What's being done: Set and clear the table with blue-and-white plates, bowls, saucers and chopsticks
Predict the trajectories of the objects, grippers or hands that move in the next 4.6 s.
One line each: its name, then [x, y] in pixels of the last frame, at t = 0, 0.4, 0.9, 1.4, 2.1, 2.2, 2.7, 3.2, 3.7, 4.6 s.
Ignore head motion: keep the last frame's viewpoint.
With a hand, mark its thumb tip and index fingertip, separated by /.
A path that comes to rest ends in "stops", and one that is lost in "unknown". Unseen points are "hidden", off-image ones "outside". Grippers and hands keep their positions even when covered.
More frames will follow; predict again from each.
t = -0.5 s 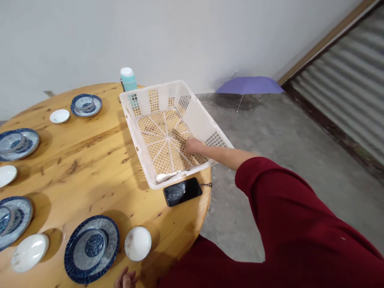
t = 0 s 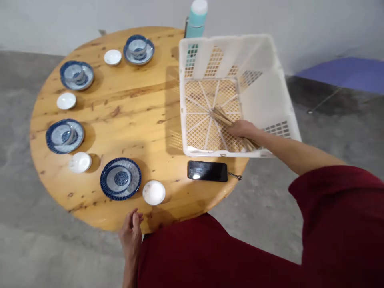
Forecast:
bundle of wooden chopsticks: [234, 128] [279, 93] [130, 220] [126, 229] [109, 249] [109, 249] [112, 236] [97, 237] [100, 236] [136, 213]
pair of wooden chopsticks: hidden hidden hidden hidden hidden hidden [106, 247] [124, 253] [129, 252] [155, 197]
left hand: [136, 213]/[138, 210] [141, 209]/[143, 203] [137, 232]/[139, 222] [130, 237]/[134, 231] [122, 245]/[132, 234] [120, 249]/[132, 236] [119, 243]/[130, 233] [106, 238]/[119, 222] [106, 237]/[118, 224] [142, 221]/[143, 216]
right hand: [224, 128]/[229, 132] [250, 99]/[242, 106] [117, 231]/[121, 220] [114, 231]/[120, 221] [106, 261]/[99, 255] [106, 259]/[101, 256] [107, 252]/[109, 249] [127, 248]/[129, 247] [133, 248]/[134, 246] [154, 174]/[156, 175]

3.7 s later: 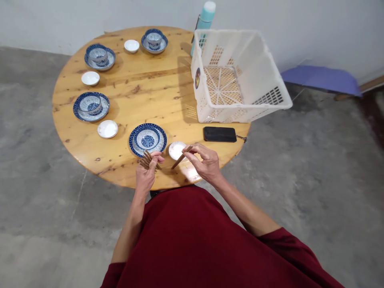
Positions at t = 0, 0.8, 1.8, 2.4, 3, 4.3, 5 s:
bundle of wooden chopsticks: [148, 161] [164, 165] [171, 163] [171, 163] [159, 162] [166, 161] [169, 161]
pair of wooden chopsticks: [182, 158] [179, 152] stops
left hand: [156, 157]/[160, 155] [171, 169]/[169, 169] [177, 168]/[177, 173] [176, 167]/[177, 174] [166, 164]/[168, 169] [173, 164]/[170, 171] [176, 166]/[175, 172]
right hand: [186, 153]/[184, 155] [176, 133]/[180, 132] [179, 131]/[182, 132] [178, 131]/[181, 133] [182, 130]/[184, 134] [179, 132]/[181, 134] unknown

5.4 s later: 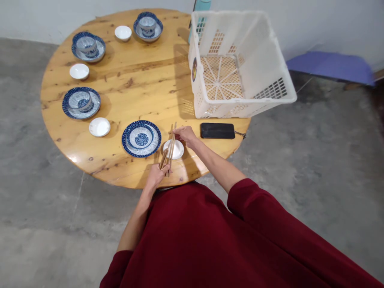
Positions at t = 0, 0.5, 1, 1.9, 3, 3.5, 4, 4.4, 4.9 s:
bundle of wooden chopsticks: [163, 161] [149, 161] [130, 173] [117, 174] [116, 170] [114, 175] [116, 170] [116, 168] [111, 176]
left hand: [170, 165]/[170, 171] [158, 162]/[160, 169] [140, 161]/[147, 166] [127, 169]/[133, 168] [129, 165]/[130, 164] [126, 166]/[126, 164] [130, 167]/[129, 162] [131, 166]/[133, 164] [116, 167]/[129, 157]

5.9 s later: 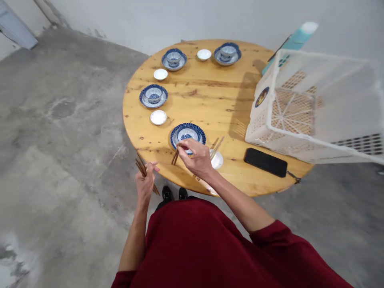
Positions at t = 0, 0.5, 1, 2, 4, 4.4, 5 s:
bundle of wooden chopsticks: [146, 175] [152, 192] [137, 184] [109, 151] [127, 107] [135, 114] [134, 116]
pair of wooden chopsticks: [177, 154] [177, 157] [160, 157] [134, 134] [157, 112] stops
left hand: [151, 164]/[157, 166] [160, 178]/[160, 177] [147, 176]/[147, 188] [119, 147]/[116, 156] [132, 107]/[133, 114] [142, 114]/[140, 119] [143, 116]/[142, 121]
right hand: [180, 148]/[176, 150] [192, 138]/[191, 142] [173, 133]/[173, 138] [144, 121]/[148, 126] [174, 107]/[172, 109] stops

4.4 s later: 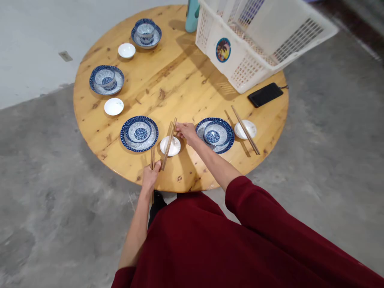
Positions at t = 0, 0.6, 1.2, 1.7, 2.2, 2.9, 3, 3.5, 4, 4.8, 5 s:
bundle of wooden chopsticks: [152, 170] [155, 173] [154, 172] [144, 178] [162, 182] [161, 186] [158, 188] [80, 219] [58, 254] [54, 207] [58, 179]
pair of wooden chopsticks: hidden hidden hidden hidden hidden [164, 186] [162, 186] [116, 166] [101, 174] [98, 163] [90, 149]
left hand: [161, 161]/[161, 167] [165, 162]/[166, 167] [164, 162]/[165, 169] [152, 164]/[157, 163] [175, 174]/[173, 177] [169, 175]/[176, 180] [163, 175]/[173, 177] [64, 209]/[79, 194] [40, 246]/[57, 230] [45, 192]/[62, 182] [61, 167]/[76, 163]
right hand: [176, 123]/[178, 128] [174, 124]/[176, 127] [175, 123]/[177, 128] [172, 149]/[170, 152] [158, 164]/[158, 169] [154, 170]/[163, 173] [151, 171]/[161, 174] [115, 155]/[116, 155] [99, 168]/[104, 170] [97, 158]/[101, 159] [93, 144]/[95, 145]

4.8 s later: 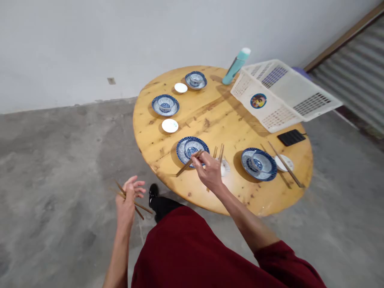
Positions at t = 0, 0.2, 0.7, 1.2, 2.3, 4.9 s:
bundle of wooden chopsticks: [133, 202] [136, 174] [136, 148] [138, 130] [143, 126] hidden
pair of wooden chopsticks: [190, 163] [186, 150] [166, 129] [165, 120] [170, 119] [168, 122]
left hand: [133, 183]/[137, 178] [143, 163]/[148, 163] [149, 138]/[148, 147] [151, 124]/[151, 129] [155, 123]/[154, 127] unknown
right hand: [193, 159]/[191, 161] [193, 145]/[190, 147] [178, 118]/[181, 123] [180, 115]/[180, 115] [183, 117]/[181, 117] [170, 121]/[169, 122]

